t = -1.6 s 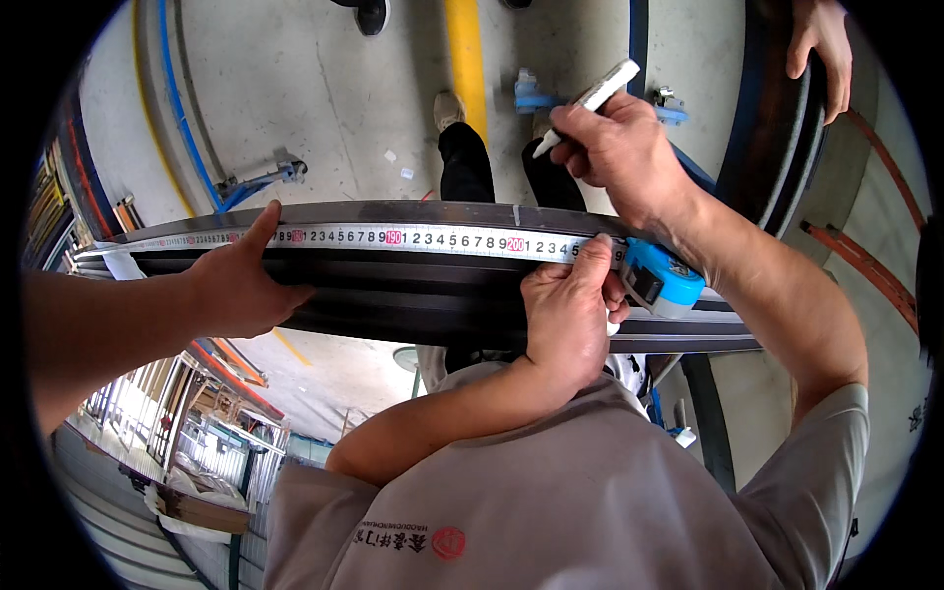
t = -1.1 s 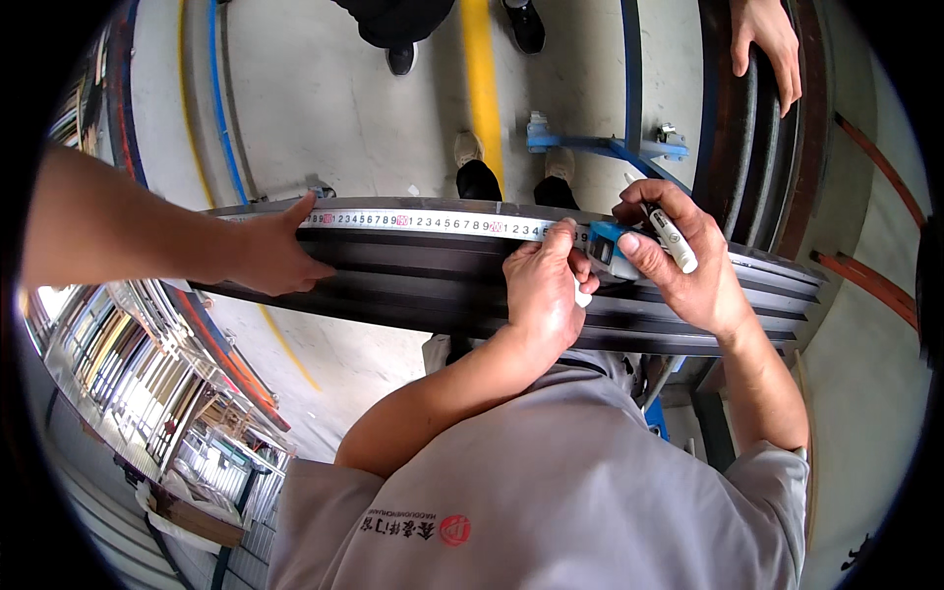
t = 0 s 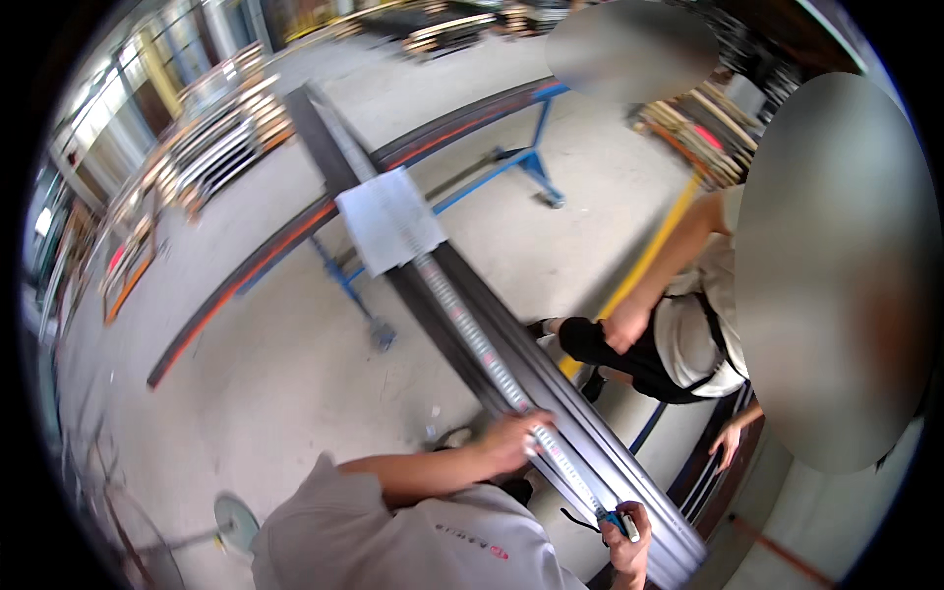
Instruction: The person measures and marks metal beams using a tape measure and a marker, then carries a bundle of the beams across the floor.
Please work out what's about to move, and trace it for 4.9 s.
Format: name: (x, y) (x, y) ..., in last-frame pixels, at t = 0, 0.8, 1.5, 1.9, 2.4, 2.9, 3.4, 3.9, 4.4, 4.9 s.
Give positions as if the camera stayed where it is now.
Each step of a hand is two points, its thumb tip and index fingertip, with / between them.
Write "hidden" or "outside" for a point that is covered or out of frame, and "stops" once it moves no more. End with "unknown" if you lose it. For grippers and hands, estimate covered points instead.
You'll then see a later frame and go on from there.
blue tape measure: (615, 524) (481, 586) outside outside outside outside outside outside hidden hidden
left hand: (546, 417)/(552, 420) (330, 229)/(339, 232) outside outside outside outside outside outside outside outside
right hand: (603, 525)/(617, 514) (464, 586)/(490, 577) outside outside outside outside outside outside outside outside

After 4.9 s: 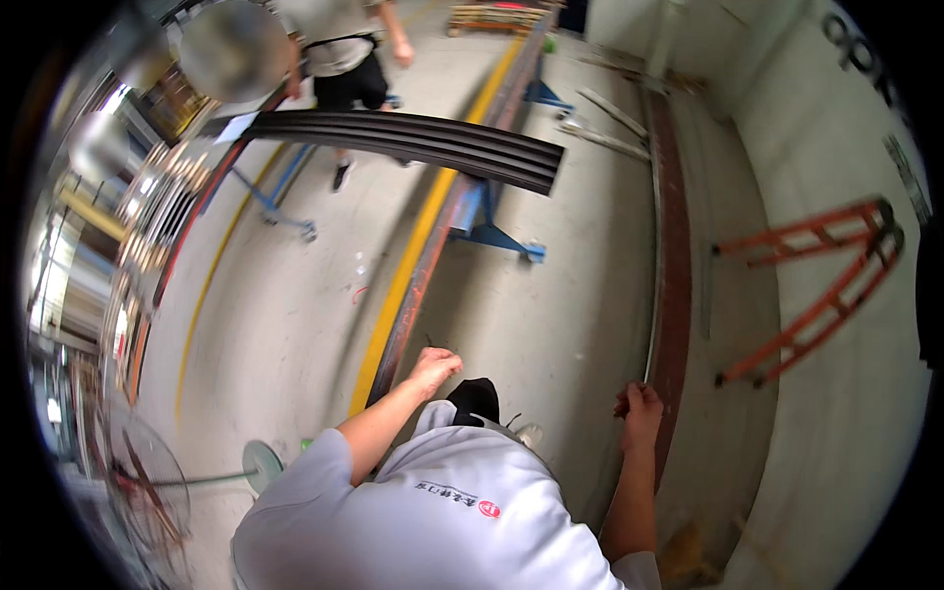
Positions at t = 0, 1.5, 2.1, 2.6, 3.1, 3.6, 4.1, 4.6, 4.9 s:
long dark grooved metal beam: (376, 133) (375, 121) (402, 107) (442, 52) (520, 136) (572, 146) (584, 129) (559, 113) (572, 130)
left hand: (459, 362)/(458, 368) (403, 176)/(403, 186) (385, 138)/(401, 137) (442, 94)/(455, 93) (477, 122)/(490, 118) (509, 118)/(523, 117) (521, 112)/(536, 109) (542, 149)/(552, 145) (553, 162)/(562, 161)
right hand: (634, 385)/(627, 388) (567, 192)/(558, 200) (628, 194)/(626, 195) (700, 238)/(692, 239) (693, 336)/(683, 335) (700, 371)/(695, 373) (729, 378)/(715, 384) (700, 458)/(704, 453) (671, 479)/(679, 470)

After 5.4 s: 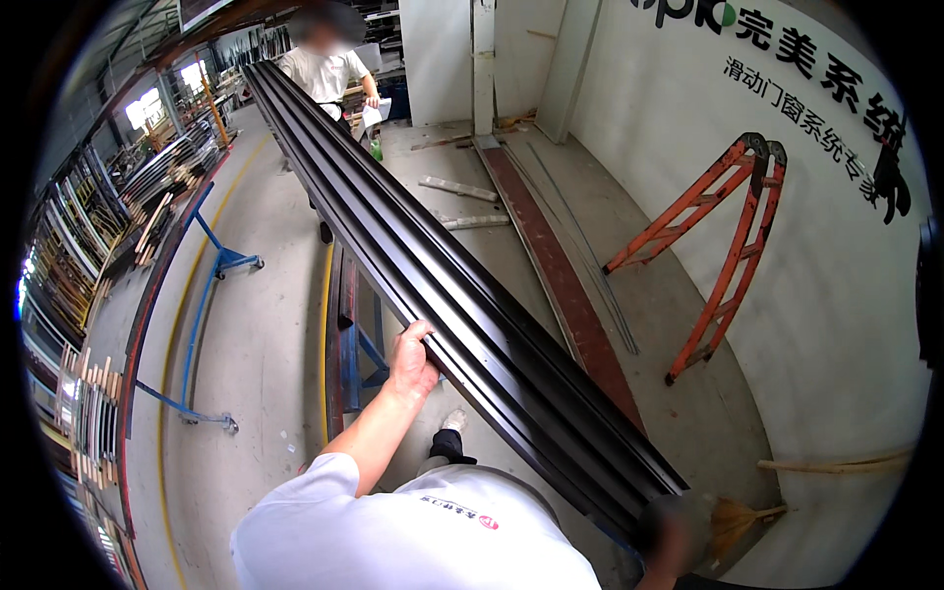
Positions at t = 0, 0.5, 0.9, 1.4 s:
long dark grooved metal beam: (428, 280) (423, 281) (431, 294) (457, 293)
left hand: (427, 326)/(440, 319) (423, 328)/(436, 320) (434, 335)/(442, 329) (456, 341)/(465, 330)
right hand: (665, 519)/(669, 508) (662, 516)/(661, 507) (663, 519)/(664, 513) (676, 534)/(680, 525)

